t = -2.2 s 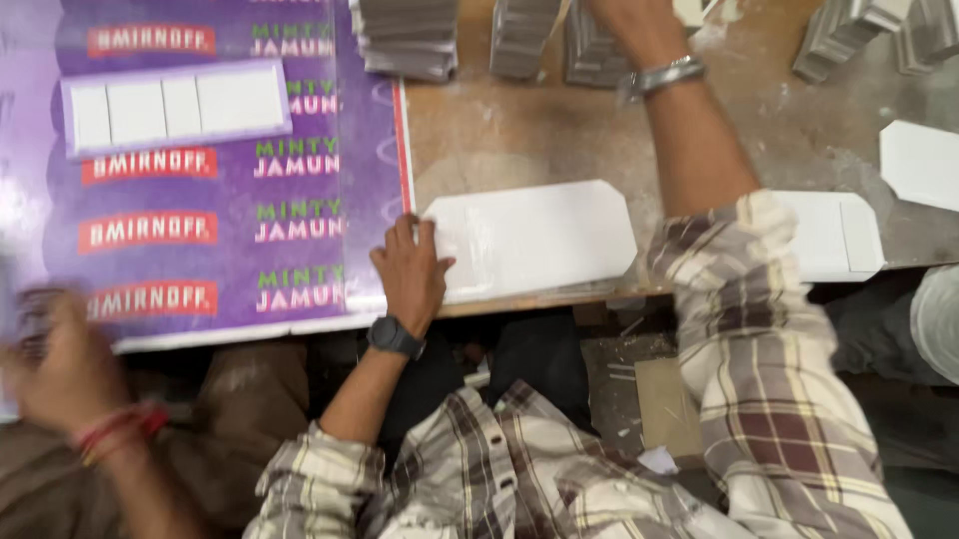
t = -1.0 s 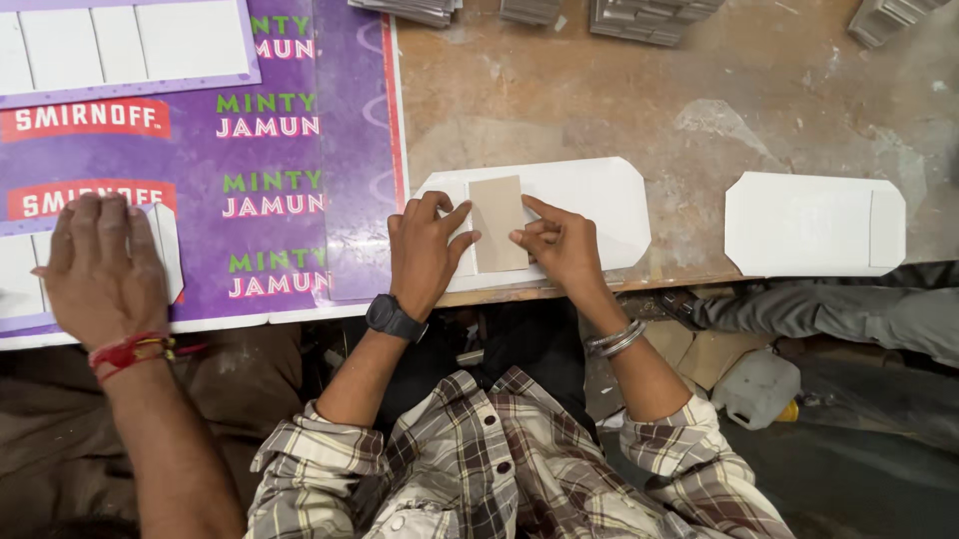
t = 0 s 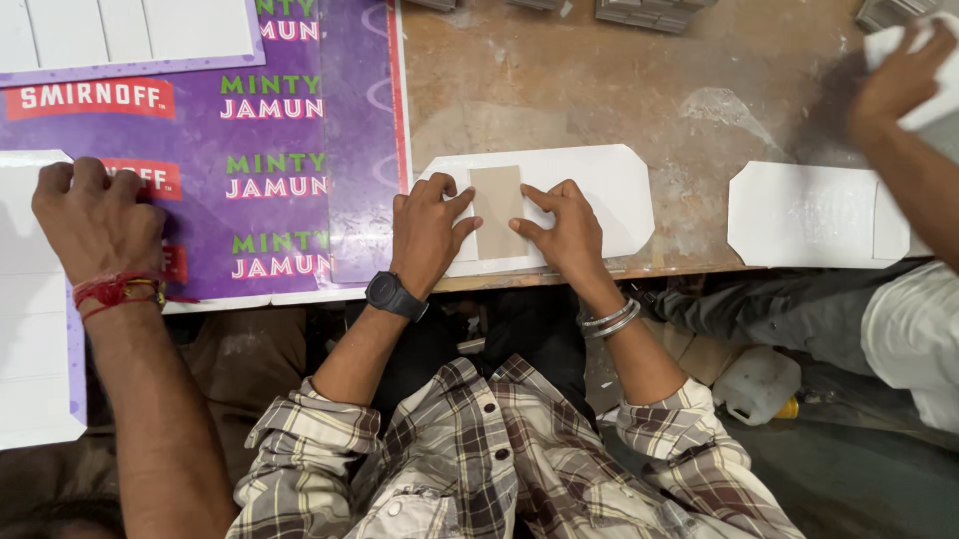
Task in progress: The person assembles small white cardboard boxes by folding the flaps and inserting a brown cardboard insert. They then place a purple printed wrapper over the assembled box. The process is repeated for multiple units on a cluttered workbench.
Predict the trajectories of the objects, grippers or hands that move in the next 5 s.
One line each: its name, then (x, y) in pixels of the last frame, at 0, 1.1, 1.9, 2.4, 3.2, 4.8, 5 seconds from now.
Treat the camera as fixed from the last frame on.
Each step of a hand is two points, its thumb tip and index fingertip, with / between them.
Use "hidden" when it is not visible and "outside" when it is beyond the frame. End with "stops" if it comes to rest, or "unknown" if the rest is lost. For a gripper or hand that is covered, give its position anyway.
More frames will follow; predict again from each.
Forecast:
white and purple paper wrapper: (533, 210) (521, 198) (508, 203) (506, 206) (504, 208) (481, 214) (475, 221)
narrow brown cardboard strip: hidden hidden (517, 202) (512, 203) (511, 208) (490, 217) (490, 217)
left hand: (479, 223)/(472, 193) (464, 208)/(455, 155) (498, 212)/(491, 182) (500, 216)/(494, 185) (498, 217)/(491, 187) (462, 204)/(446, 144) (470, 208)/(464, 166)
right hand: (510, 227)/(524, 188) outside (514, 216)/(527, 177) (512, 217)/(521, 177) (510, 223)/(523, 185) outside (598, 199)/(609, 159)

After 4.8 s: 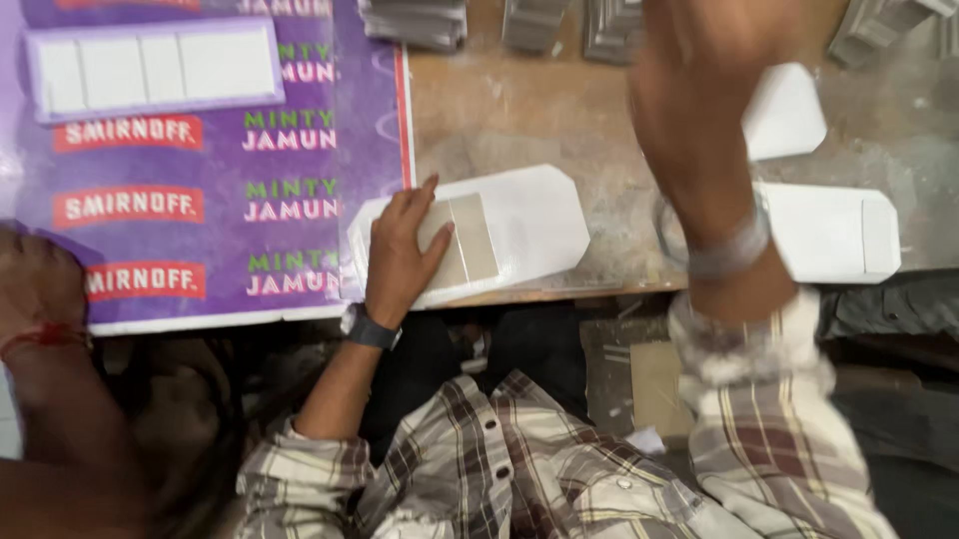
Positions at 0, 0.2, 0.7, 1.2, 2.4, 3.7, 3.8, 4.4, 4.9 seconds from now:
white and purple paper wrapper: (469, 238) (465, 245) (447, 234) (448, 239) (463, 232) (467, 234) (464, 235) (466, 242) (472, 249)
white square cardboard insert: hidden (533, 195) (516, 217) (517, 221) (542, 214) (542, 237) (540, 241) (540, 260) (540, 260)
left hand: (451, 229)/(435, 174) (459, 232)/(452, 193) (476, 240)/(467, 209) (477, 242)/(467, 211) (481, 241)/(471, 211) (461, 222)/(443, 115) (454, 223)/(451, 123) (455, 218)/(453, 165) (427, 235)/(405, 170)
right hand: (634, 31)/(652, 22) (579, 219)/(588, 181) (557, 237)/(558, 205) (556, 241)/(560, 206) (554, 241)/(555, 211) (558, 223)/(600, 195) (556, 226)/(607, 179) (521, 226)/(490, 186) (446, 243)/(444, 180)

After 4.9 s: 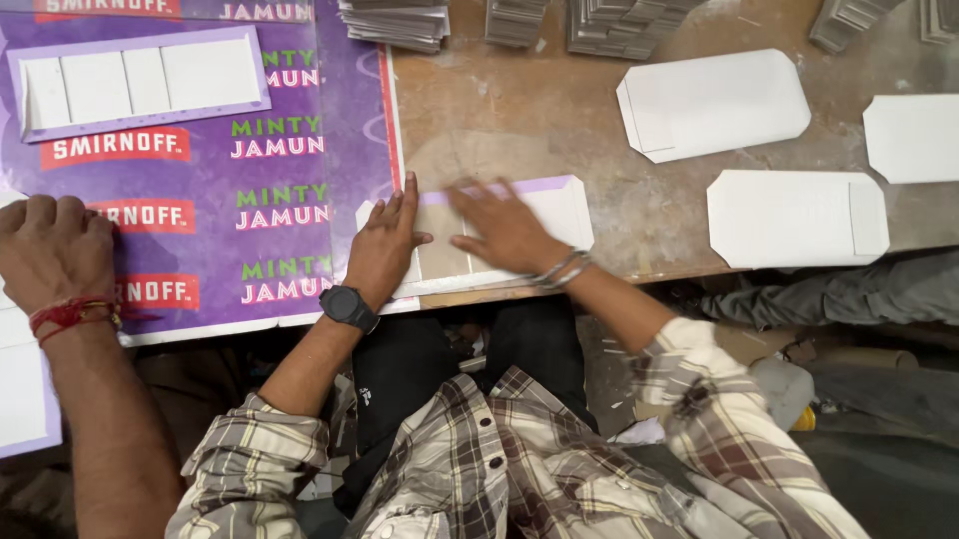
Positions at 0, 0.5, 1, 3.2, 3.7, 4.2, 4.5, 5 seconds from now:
white and purple paper wrapper: (474, 238) (492, 244) (491, 220) (300, 133) (249, 128) stops
brown rectangular cardboard insert: (441, 247) (471, 270) (533, 222) (326, 100) (277, 94) stops
narrow brown cardboard strip: (478, 260) (496, 245) (499, 236) (304, 129) (251, 123) stops
white square cardboard insert: (548, 219) (544, 213) (463, 241) (268, 166) (210, 167) stops
white and purple paper wrapper: (797, 219) (797, 219) (797, 219) (834, 224) (649, 175) (526, 217) (535, 221) (534, 217)
left hand: (431, 237)/(409, 173) (430, 273)/(454, 225) (506, 222)/(513, 115) (297, 135)/(264, 79) (505, 178)/(515, 161) (473, 263)/(466, 214) (459, 234)/(439, 206) (460, 241)/(442, 211)
right hand: (450, 243)/(446, 183) (519, 317)/(548, 284) (540, 201)/(521, 126) (788, 219)/(805, 216) (813, 170)/(822, 145) (649, 207)/(642, 183) (472, 246)/(483, 209) (469, 249)/(476, 213)

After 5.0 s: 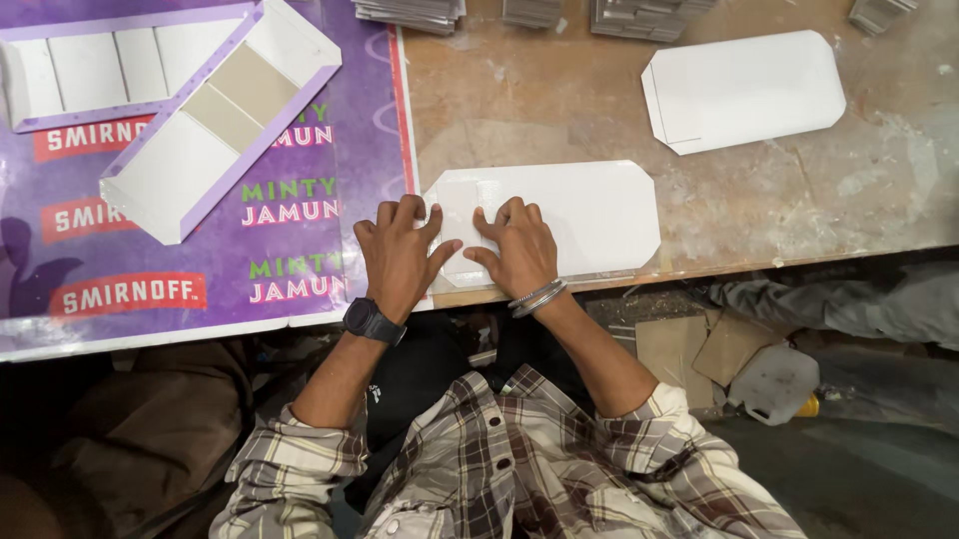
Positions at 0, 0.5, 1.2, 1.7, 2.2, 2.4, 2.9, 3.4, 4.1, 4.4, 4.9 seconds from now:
white and purple paper wrapper: (539, 225) (538, 224) (534, 220) (538, 232) (526, 219) (533, 228) (537, 220) (534, 222) (534, 221) (534, 222) (523, 209)
brown rectangular cardboard insert: hidden hidden hidden hidden hidden (495, 235) (507, 223) (493, 210) (494, 219) (502, 218) (511, 213)
left hand: (458, 248)/(440, 214) (458, 249)/(438, 216) (455, 240)/(435, 208) (455, 251)/(439, 192) (461, 224)/(448, 165) (487, 241)/(438, 152) (457, 200)/(449, 177) (476, 225)/(473, 196) (474, 226)/(472, 197) (475, 225)/(472, 196) (462, 214)/(458, 186)
right hand: (467, 256)/(476, 217) (467, 255)/(476, 217) (466, 253)/(473, 210) (488, 193)/(497, 136) unknown

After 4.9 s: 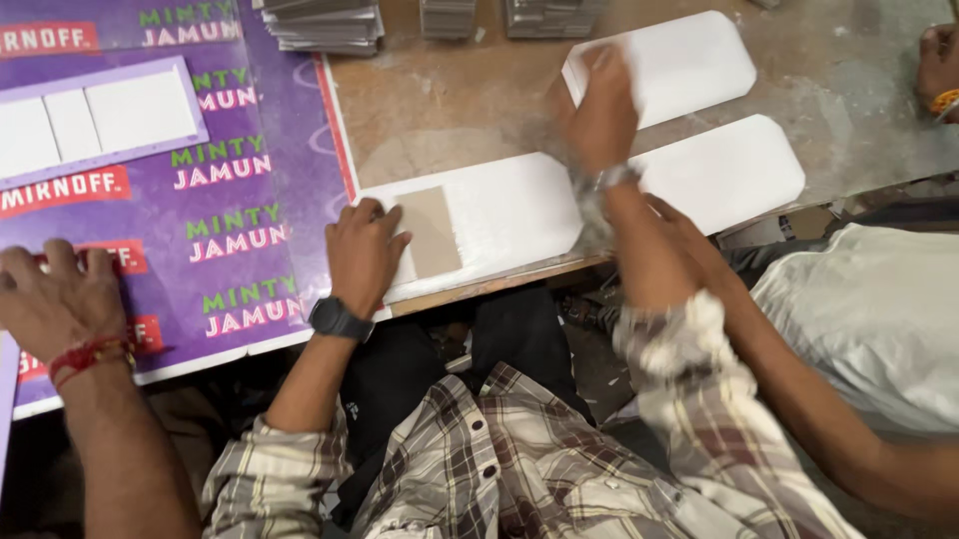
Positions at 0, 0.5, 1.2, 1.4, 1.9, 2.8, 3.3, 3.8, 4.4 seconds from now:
white and purple paper wrapper: (468, 226) (462, 219) (450, 245) (448, 245) (446, 246) (446, 247) (454, 252) (467, 247) (449, 248)
left hand: (409, 240)/(402, 215) (411, 231)/(387, 177) (444, 254)/(433, 219) stops

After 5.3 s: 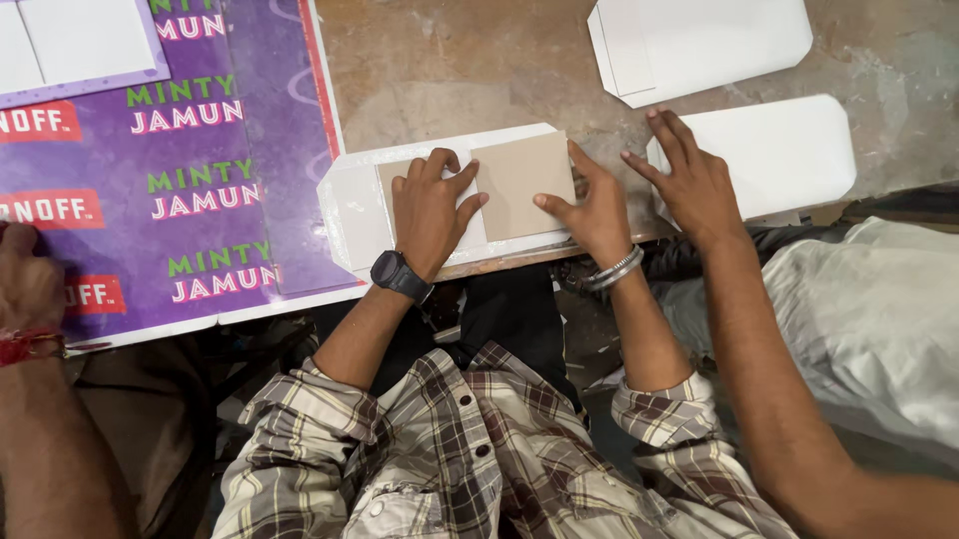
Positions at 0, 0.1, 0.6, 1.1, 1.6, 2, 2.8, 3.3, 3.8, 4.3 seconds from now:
white and purple paper wrapper: (450, 204) (448, 202) (448, 198) (449, 197) (459, 187) (442, 202) (447, 211) (448, 197) (453, 196) (452, 220)
brown rectangular cardboard insert: (390, 192) (390, 192) (390, 192) (390, 192) (390, 192) (390, 192) (390, 192) (390, 192) (390, 192) (400, 287)
narrow white cardboard strip: (469, 222) (469, 222) (469, 222) (469, 222) (469, 222) (469, 222) (469, 222) (469, 222) (469, 222) (451, 240)
brown square cardboard insert: (524, 187) (524, 189) (529, 190) (536, 188) (537, 214) (515, 223) (489, 227) (517, 215) (517, 215) (497, 252)
left hand: (483, 199)/(475, 165) (485, 199)/(475, 165) (482, 198)/(473, 165) (480, 195)/(472, 162) (482, 188)/(475, 162) (444, 193)/(432, 84) (415, 196)/(396, 107) (438, 189)/(438, 114) (412, 203)/(386, 129) (417, 229)/(411, 173)
right hand: (537, 206)/(568, 143) (535, 206)/(566, 144) (537, 201)/(567, 154) (542, 195)/(561, 155) (547, 182)/(581, 140) (534, 189)/(587, 133) (480, 189)/(459, 100) (492, 167)/(478, 134) (427, 203)/(417, 135) (496, 284)/(526, 250)

